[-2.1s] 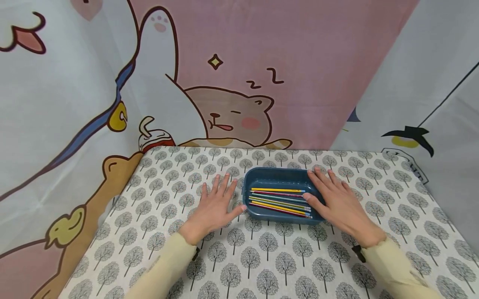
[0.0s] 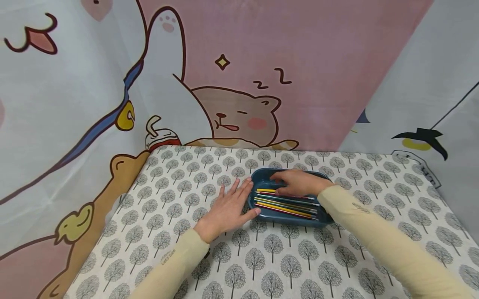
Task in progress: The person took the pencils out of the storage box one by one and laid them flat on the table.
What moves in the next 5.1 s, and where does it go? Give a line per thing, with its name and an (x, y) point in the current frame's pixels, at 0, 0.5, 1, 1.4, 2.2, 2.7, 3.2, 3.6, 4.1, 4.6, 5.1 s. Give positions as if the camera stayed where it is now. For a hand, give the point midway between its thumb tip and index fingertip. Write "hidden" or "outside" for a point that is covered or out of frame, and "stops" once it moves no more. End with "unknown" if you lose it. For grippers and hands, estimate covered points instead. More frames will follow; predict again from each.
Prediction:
yellow pencil: (280, 191) (281, 192) (283, 194) (284, 193) (292, 178) (303, 174) (316, 177) (328, 181) (342, 188) (359, 193) (372, 199)
right hand: (277, 186) (279, 192) (282, 195) (282, 194) (290, 178) (301, 175) (314, 177) (326, 181) (340, 189) (358, 193) (371, 200)

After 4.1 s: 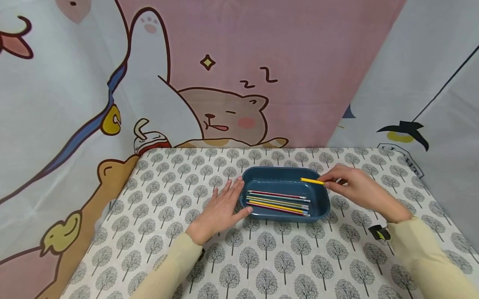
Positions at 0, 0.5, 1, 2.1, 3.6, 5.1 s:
yellow pencil: (329, 184) (346, 188) (359, 193) (357, 201) (357, 203) (359, 204)
right hand: (328, 184) (345, 188) (358, 193) (352, 201) (348, 201) (295, 185)

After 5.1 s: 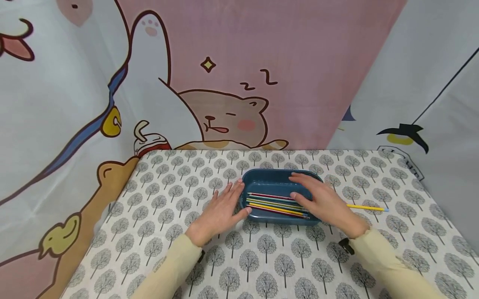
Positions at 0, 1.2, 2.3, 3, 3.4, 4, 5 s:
red pencil: (277, 197) (277, 197) (277, 197) (278, 201) (279, 202) (281, 201) (289, 188)
right hand: (295, 187) (273, 194) (275, 200) (278, 204) (279, 203) (279, 202) (288, 189)

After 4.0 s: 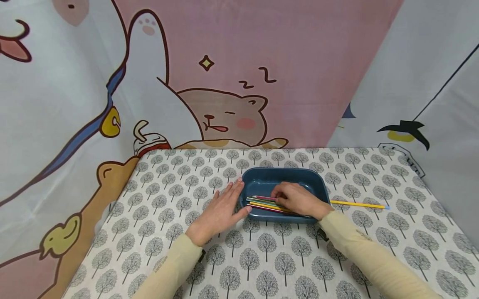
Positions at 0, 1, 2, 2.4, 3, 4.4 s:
red pencil: (281, 199) (288, 186) (314, 185) (328, 189) (345, 195) (367, 205)
right hand: (279, 200) (288, 188) (316, 187) (328, 191) (347, 198) (367, 206)

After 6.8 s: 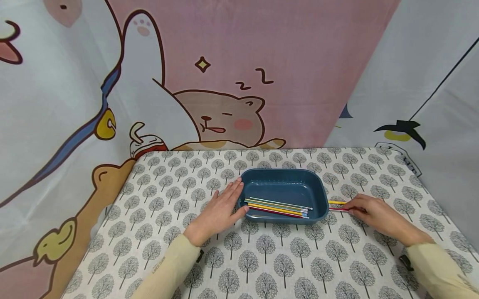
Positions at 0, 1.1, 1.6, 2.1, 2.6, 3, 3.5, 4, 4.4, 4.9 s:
right hand: (352, 212) (352, 213) (352, 213) (354, 202) (331, 194) (307, 192) (286, 190) (276, 190) (273, 194) (273, 199)

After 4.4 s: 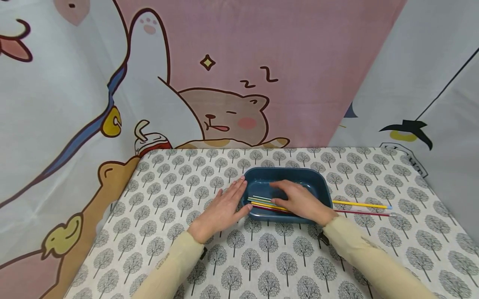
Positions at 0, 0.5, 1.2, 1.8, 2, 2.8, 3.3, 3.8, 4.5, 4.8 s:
green pencil: (284, 202) (284, 202) (284, 202) (284, 202) (284, 202) (286, 200) (288, 193) (292, 188) (301, 184) (309, 186)
right hand: (276, 193) (277, 198) (278, 201) (278, 203) (278, 203) (282, 199) (286, 193) (290, 188) (300, 186) (308, 188)

